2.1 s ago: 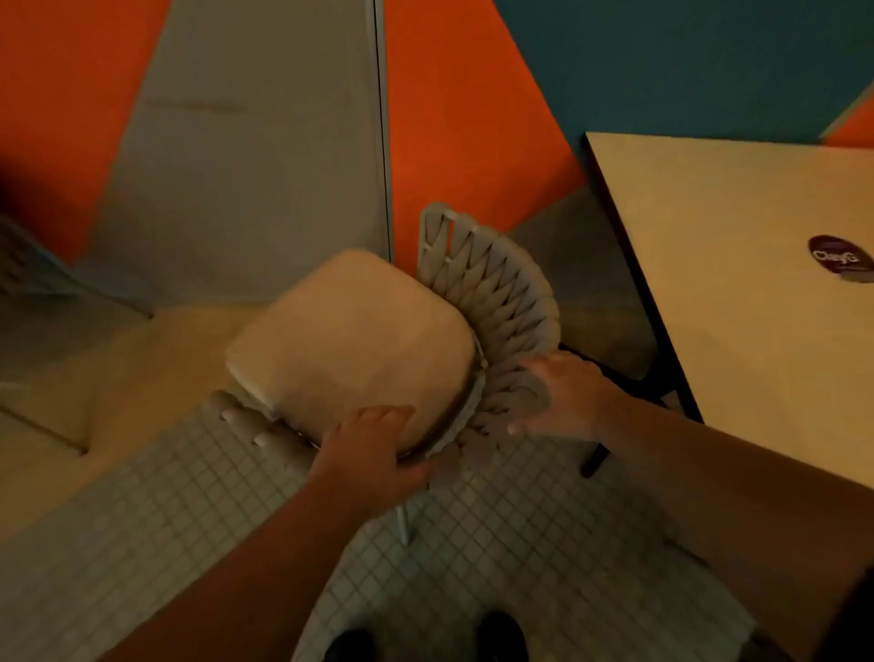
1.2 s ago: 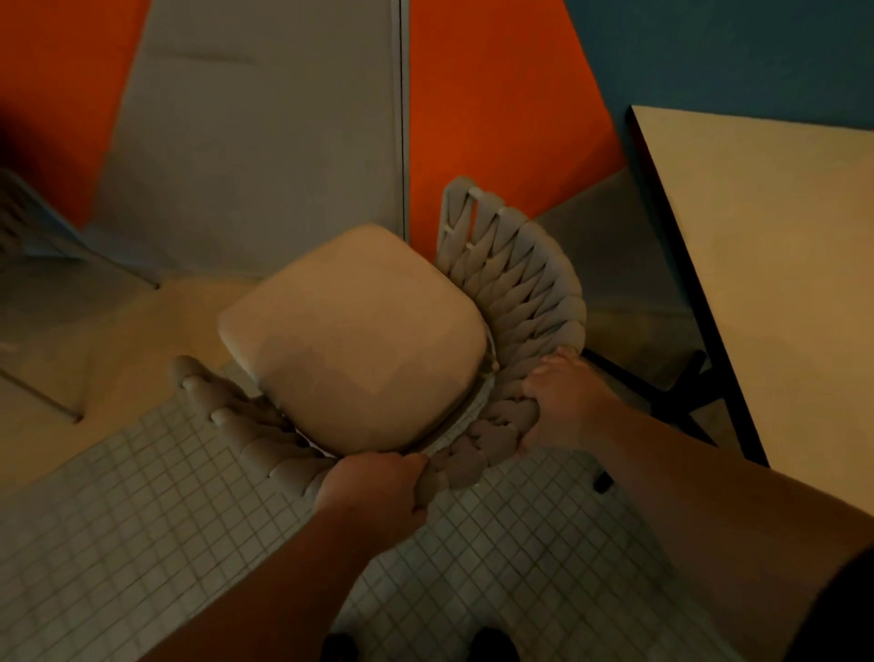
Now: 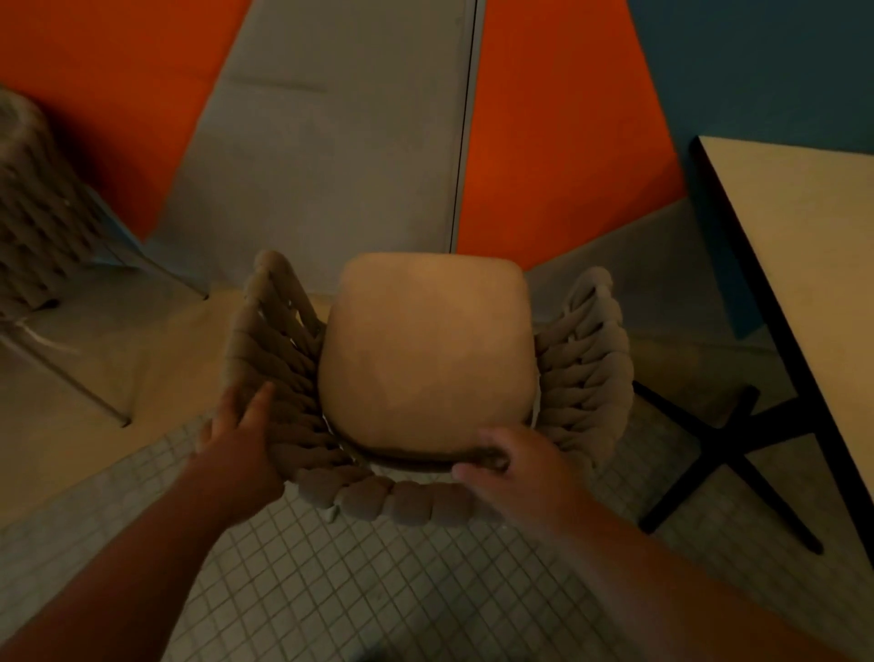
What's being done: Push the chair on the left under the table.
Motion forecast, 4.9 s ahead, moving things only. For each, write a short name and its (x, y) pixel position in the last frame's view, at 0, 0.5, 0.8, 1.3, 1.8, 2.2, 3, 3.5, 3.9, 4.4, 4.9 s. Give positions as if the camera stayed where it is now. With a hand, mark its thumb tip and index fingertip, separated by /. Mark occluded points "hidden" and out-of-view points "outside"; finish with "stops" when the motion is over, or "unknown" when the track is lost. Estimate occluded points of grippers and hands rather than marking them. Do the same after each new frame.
grey woven chair with beige cushion: (429, 379) (429, 378) (430, 372) (434, 373) (440, 374) (423, 375) (421, 375) (432, 380) (458, 378) (456, 374) (465, 376)
left hand: (281, 480)/(264, 382) (304, 430)/(305, 438) (285, 414)/(310, 433) (303, 388)/(310, 414) (280, 364)/(281, 369) (252, 349)/(236, 349) (459, 537)/(385, 508) (427, 545)/(387, 490) (399, 518)/(370, 466) (354, 482)/(345, 425) (356, 465)/(358, 364)
right hand: (454, 466)/(470, 427) (572, 382)/(647, 375) (581, 395)/(594, 400) (577, 407)/(580, 409) (545, 457)/(547, 457) (515, 463)/(527, 458) (559, 499)/(561, 430) (535, 527)/(548, 458) (514, 541)/(534, 472) (457, 531)/(519, 491) (443, 528)/(508, 495)

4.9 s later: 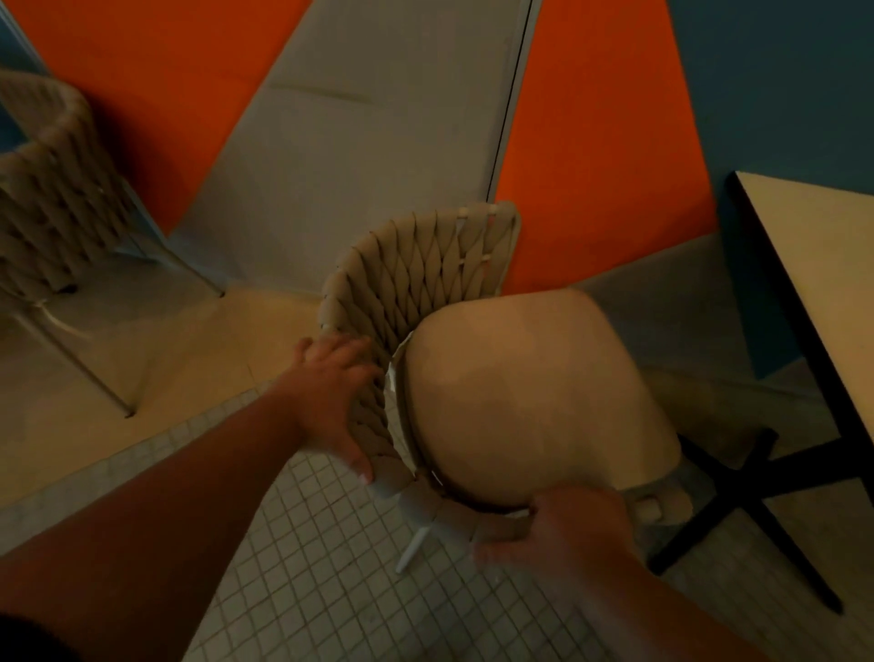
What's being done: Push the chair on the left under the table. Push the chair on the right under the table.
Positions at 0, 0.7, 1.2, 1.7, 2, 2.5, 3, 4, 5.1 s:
grey woven chair with beige cushion: (494, 393) (488, 382) (489, 383) (516, 386) (527, 380) (527, 369) stops
left hand: (376, 477)/(382, 371) (378, 424)/(340, 386) (371, 415)/(339, 376) (393, 364)/(379, 326) (406, 349)/(389, 315) (432, 400)/(414, 354) (489, 383)/(454, 313) outside/(679, 544) unknown
right hand: (468, 553)/(530, 523) (559, 486)/(579, 515) (545, 502)/(560, 511) (527, 487)/(545, 501) (533, 485)/(542, 501) (526, 486)/(619, 514) (601, 448)/(665, 403) outside unknown

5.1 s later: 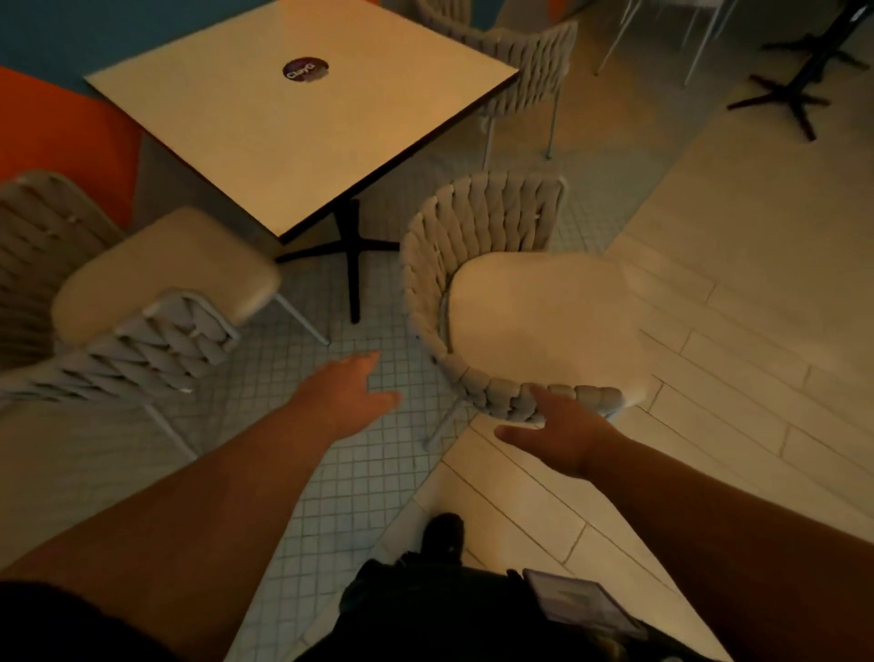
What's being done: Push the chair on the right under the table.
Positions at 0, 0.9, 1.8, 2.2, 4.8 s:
grey woven chair with beige cushion: (516, 311) (516, 311) (531, 306) (550, 301) (537, 307)
left hand: (401, 393)/(371, 347) (508, 411)/(465, 366) (525, 394)/(507, 392) (603, 383)/(589, 383) (561, 362)/(553, 374)
right hand: (493, 429)/(528, 387) (547, 403)/(548, 377) (570, 403)/(591, 389) (644, 381)/(644, 362) (673, 316)/(671, 316)

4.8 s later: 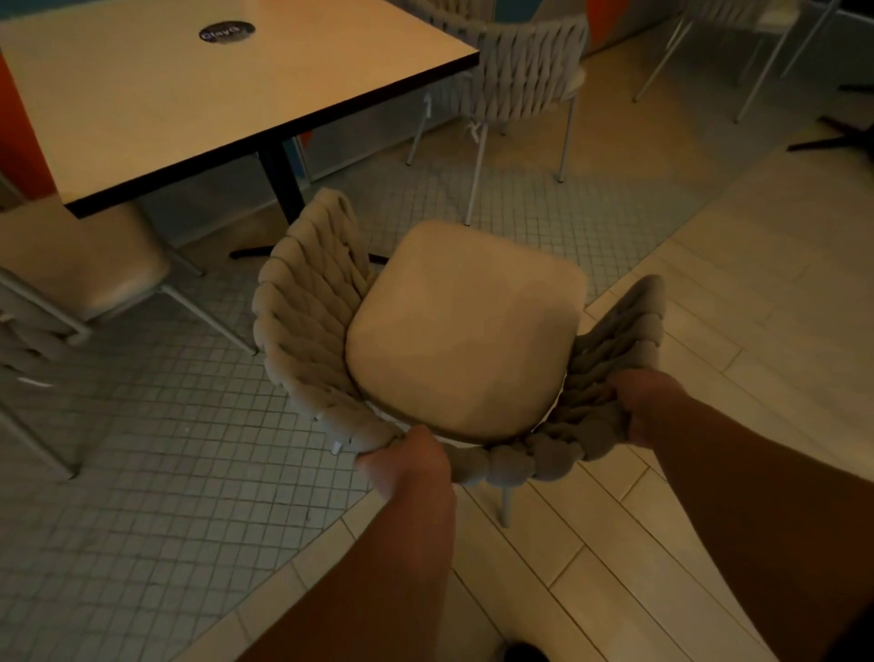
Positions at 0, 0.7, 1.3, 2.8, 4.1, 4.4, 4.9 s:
grey woven chair with beige cushion: (457, 348) (453, 351) (458, 353) (465, 342) (415, 297) (420, 283) (421, 254)
left hand: (423, 435)/(413, 450) (355, 448)/(336, 386) (360, 451)/(328, 406) (357, 360)/(260, 370) unknown
right hand: (609, 393)/(602, 393) (497, 477)/(534, 388) (515, 483)/(556, 451) (587, 346)/(643, 331) (562, 273)/(574, 247) (536, 345)/(538, 270) (524, 297)/(522, 280)

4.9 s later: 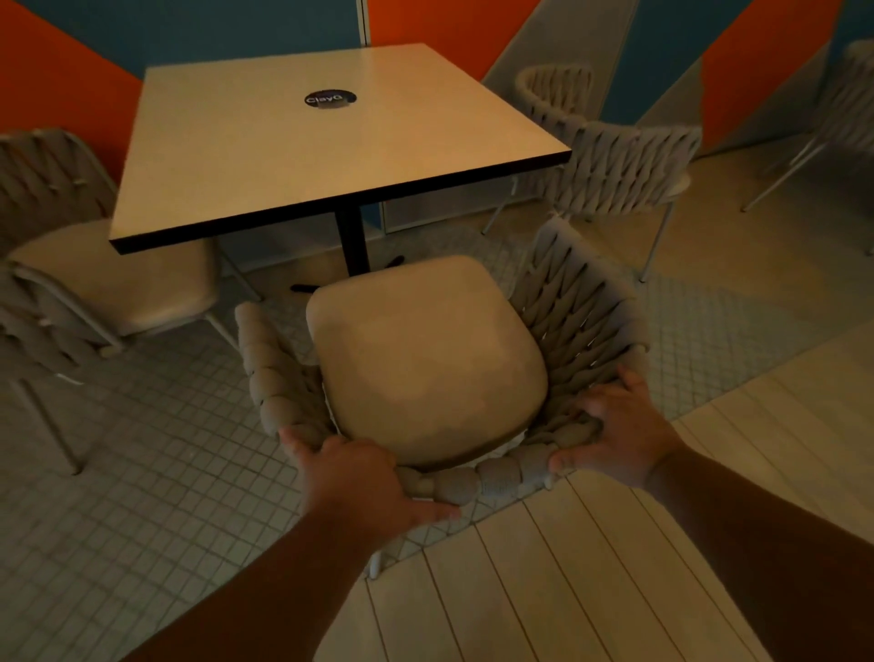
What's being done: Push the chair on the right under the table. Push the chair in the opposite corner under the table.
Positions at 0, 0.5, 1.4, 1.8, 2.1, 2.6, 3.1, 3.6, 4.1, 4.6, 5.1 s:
grey woven chair with beige cushion: (440, 375) (444, 361) (443, 356) (452, 356) (447, 333) stops
left hand: (461, 513)/(382, 493) (466, 480)/(395, 477) (321, 425)/(267, 388) (359, 414)/(271, 371) (524, 360)/(445, 271) (595, 306)/(522, 215) (858, 210)/(782, 129) outside/(873, 58) outside/(808, 31) (793, 78)/(739, 48) (642, 122)/(598, 102)
right hand: (554, 467)/(562, 424) (546, 459)/(569, 394) (602, 354)/(625, 322) (573, 378)/(621, 327) (632, 339)/(657, 246) (736, 293)/(749, 201) outside outside outside outside/(851, 46) (707, 95)/(694, 92)

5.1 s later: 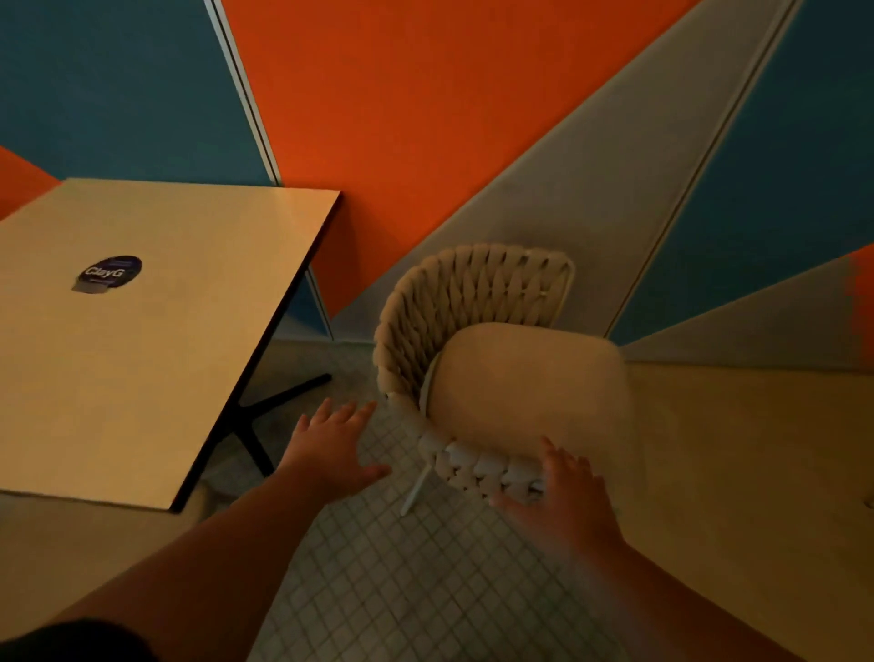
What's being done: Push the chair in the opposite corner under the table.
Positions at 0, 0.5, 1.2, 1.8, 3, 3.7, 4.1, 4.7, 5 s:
grey woven chair with beige cushion: (505, 385) (506, 388) (488, 396) (482, 397) (465, 408) (461, 406) stops
left hand: (392, 466)/(368, 394) (417, 442)/(424, 406) (505, 512)/(472, 494) (503, 466)/(466, 448) (371, 441)/(337, 436) (399, 458)/(351, 461) (422, 447)/(353, 408) (399, 454)/(378, 433) (426, 461)/(400, 443)
right hand: (488, 488)/(545, 433) (462, 463)/(495, 464) (575, 495)/(583, 465) (566, 439)/(590, 411) (581, 422)/(594, 421) (595, 391)/(617, 387) (491, 500)/(516, 475) (500, 478)/(539, 480) (528, 462)/(568, 455)

